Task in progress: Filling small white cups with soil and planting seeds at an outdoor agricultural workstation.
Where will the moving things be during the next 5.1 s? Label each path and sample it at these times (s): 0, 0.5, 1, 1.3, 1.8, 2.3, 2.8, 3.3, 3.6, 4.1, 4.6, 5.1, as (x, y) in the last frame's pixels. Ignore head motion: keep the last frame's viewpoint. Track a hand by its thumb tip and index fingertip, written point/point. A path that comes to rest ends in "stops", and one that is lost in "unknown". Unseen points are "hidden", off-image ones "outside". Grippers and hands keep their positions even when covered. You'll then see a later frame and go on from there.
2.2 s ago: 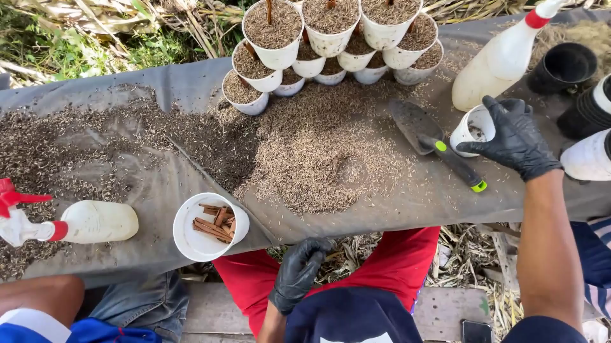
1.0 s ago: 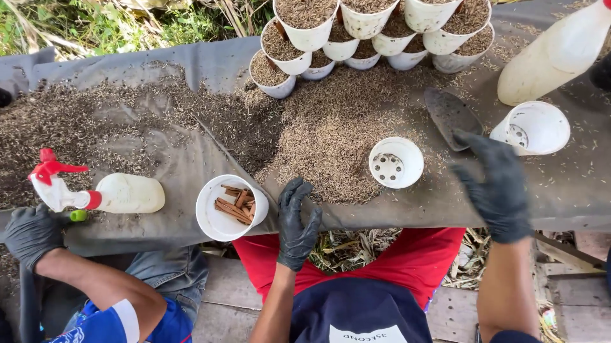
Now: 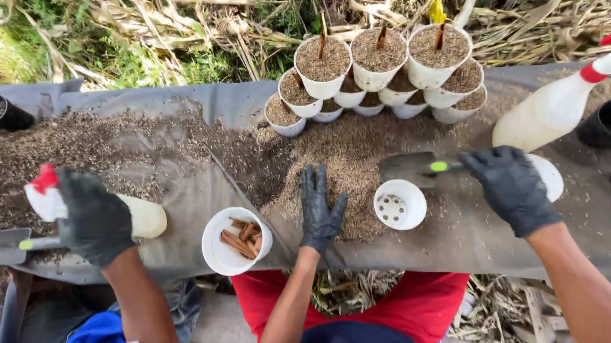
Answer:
small white cup with drainage holes: (399, 205) (399, 205) (399, 205) (399, 207) (394, 198) (385, 189) (402, 200) stops
gray and green garden trowel: (435, 167) (359, 167) (392, 153) (432, 149) (469, 170) (415, 166) (470, 155) (447, 138) (434, 138) (425, 144) (433, 147) (427, 147)
left hand: (346, 193)/(320, 163) (344, 177)/(336, 150) (377, 230)/(344, 184) (408, 227)/(354, 195) (414, 210)/(360, 175) (401, 199)/(353, 163) (416, 219)/(376, 169) (384, 143)/(349, 112) (386, 139)/(353, 111) (382, 136)/(356, 110) (382, 135)/(354, 110) (377, 129)/(354, 113)
right hand: (490, 171)/(459, 155) (382, 169)/(378, 158) (418, 158)/(412, 141) (465, 154)/(458, 138) (512, 176)/(501, 159) (443, 146)/(432, 145) (515, 156)/(531, 161) (460, 152)/(475, 154) (446, 151)/(455, 146) (436, 164)/(444, 150) (448, 168)/(439, 148) (446, 168)/(452, 157)

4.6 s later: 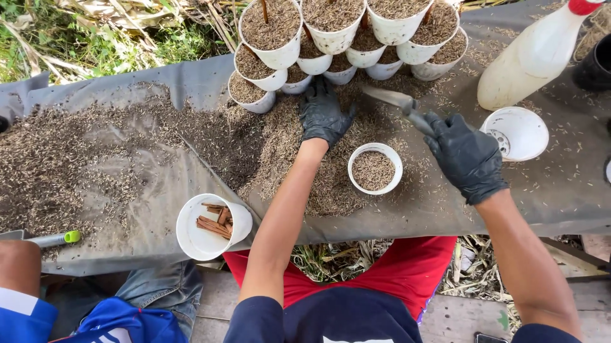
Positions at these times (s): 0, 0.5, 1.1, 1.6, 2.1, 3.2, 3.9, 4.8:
gray and green garden trowel: (410, 111) (419, 107) (409, 110) (393, 135) (403, 129) (430, 159) (400, 143) (400, 143)
left hand: (357, 102)/(326, 77) (352, 96)/(327, 80) (357, 115)/(335, 98) (350, 131)/(333, 114) (337, 134)/(323, 127) (344, 99)/(326, 88) (345, 106)/(329, 85) (346, 107)/(335, 87)
right hand: (422, 132)/(410, 112) (421, 133)/(427, 121) (409, 136)/(410, 115) (393, 149)/(390, 136) (411, 148)/(412, 132) (446, 186)/(440, 165) (361, 90)/(359, 77) (354, 94)/(351, 85)

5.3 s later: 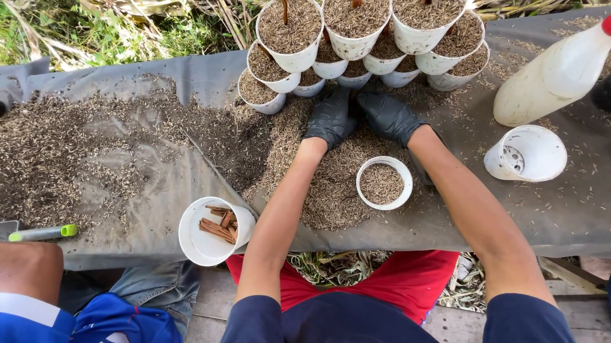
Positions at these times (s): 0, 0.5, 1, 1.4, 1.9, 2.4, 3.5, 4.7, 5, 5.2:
left hand: (355, 117)/(351, 89) (357, 118)/(352, 101) (355, 127)/(353, 111) (362, 129)/(353, 122) (388, 118)/(379, 78) (386, 105)/(381, 77) (398, 114)/(392, 86) (372, 139)/(371, 125) (365, 134)/(355, 120) (330, 119)/(309, 96)
right hand: (360, 107)/(356, 97) (352, 115)/(346, 107) (356, 125)/(349, 118) (369, 133)/(365, 128) (408, 111)/(412, 98) (403, 95)/(406, 77) (395, 101)/(392, 93) (372, 134)/(376, 135) (367, 123)/(364, 121) (341, 114)/(338, 98)

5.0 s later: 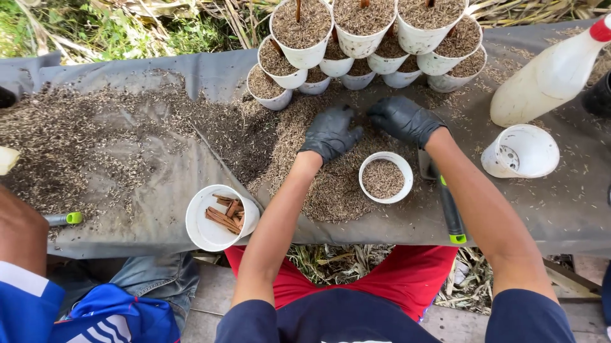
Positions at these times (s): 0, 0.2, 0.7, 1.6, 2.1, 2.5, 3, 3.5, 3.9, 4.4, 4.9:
left hand: (366, 131)/(357, 118) (333, 116)/(313, 93) (329, 120)/(309, 98) (331, 122)/(319, 111) (329, 121)/(319, 112) (328, 119)/(305, 100) (327, 107)/(311, 95) (331, 117)/(321, 110) (318, 112)/(313, 104) (323, 128)/(326, 119) (302, 123)/(281, 116)
right hand: (369, 120)/(366, 118) (343, 112)/(341, 96) (323, 103)/(319, 101) (323, 111)/(311, 109) (321, 107)/(314, 108) (323, 107)/(318, 92) (317, 102)/(316, 94) (320, 108)/(321, 111) (322, 108)/(312, 102) (330, 130)/(323, 127) (295, 104)/(281, 94)

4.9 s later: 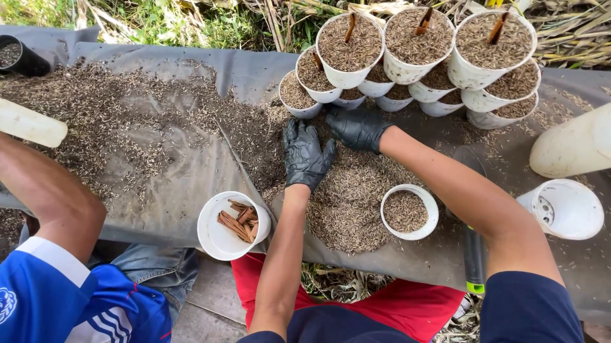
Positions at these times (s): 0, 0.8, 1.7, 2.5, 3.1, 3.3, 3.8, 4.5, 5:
left hand: (336, 141)/(313, 129) (330, 143)/(318, 130) (326, 142)/(322, 124) (349, 144)/(345, 131) (362, 149)/(360, 138) (366, 148)/(365, 136) (378, 147)/(378, 138) (391, 143)/(384, 123) (394, 134)/(388, 122)
right hand: (331, 120)/(319, 108) (331, 131)/(320, 119) (326, 117)/(318, 119) (349, 142)/(339, 138) (376, 146)/(367, 141) (389, 142)/(379, 139) (398, 156)/(388, 140) (396, 136)/(393, 124) (392, 129)/(390, 118)

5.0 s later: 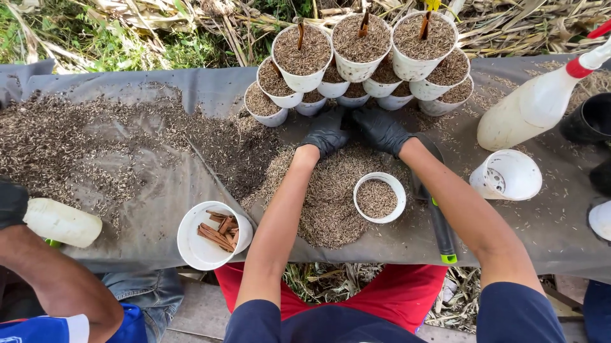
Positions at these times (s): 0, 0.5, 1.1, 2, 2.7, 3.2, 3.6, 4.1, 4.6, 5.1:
left hand: (356, 126)/(350, 116) (350, 129)/(349, 116) (347, 133)/(346, 126) (350, 127)/(341, 113) (351, 122)/(349, 104) (356, 108)/(353, 104) (355, 114)/(349, 113) (350, 115)/(347, 111) (350, 123)/(350, 118) (357, 127)/(355, 121)
right hand: (355, 122)/(352, 113) (354, 127)/(348, 117) (356, 136)/(345, 129) (365, 127)/(360, 124) (359, 122)/(353, 108) (355, 114)/(354, 104) (353, 114)/(355, 106) (359, 124)/(358, 116) (352, 121)/(348, 115) (359, 122)/(354, 114)

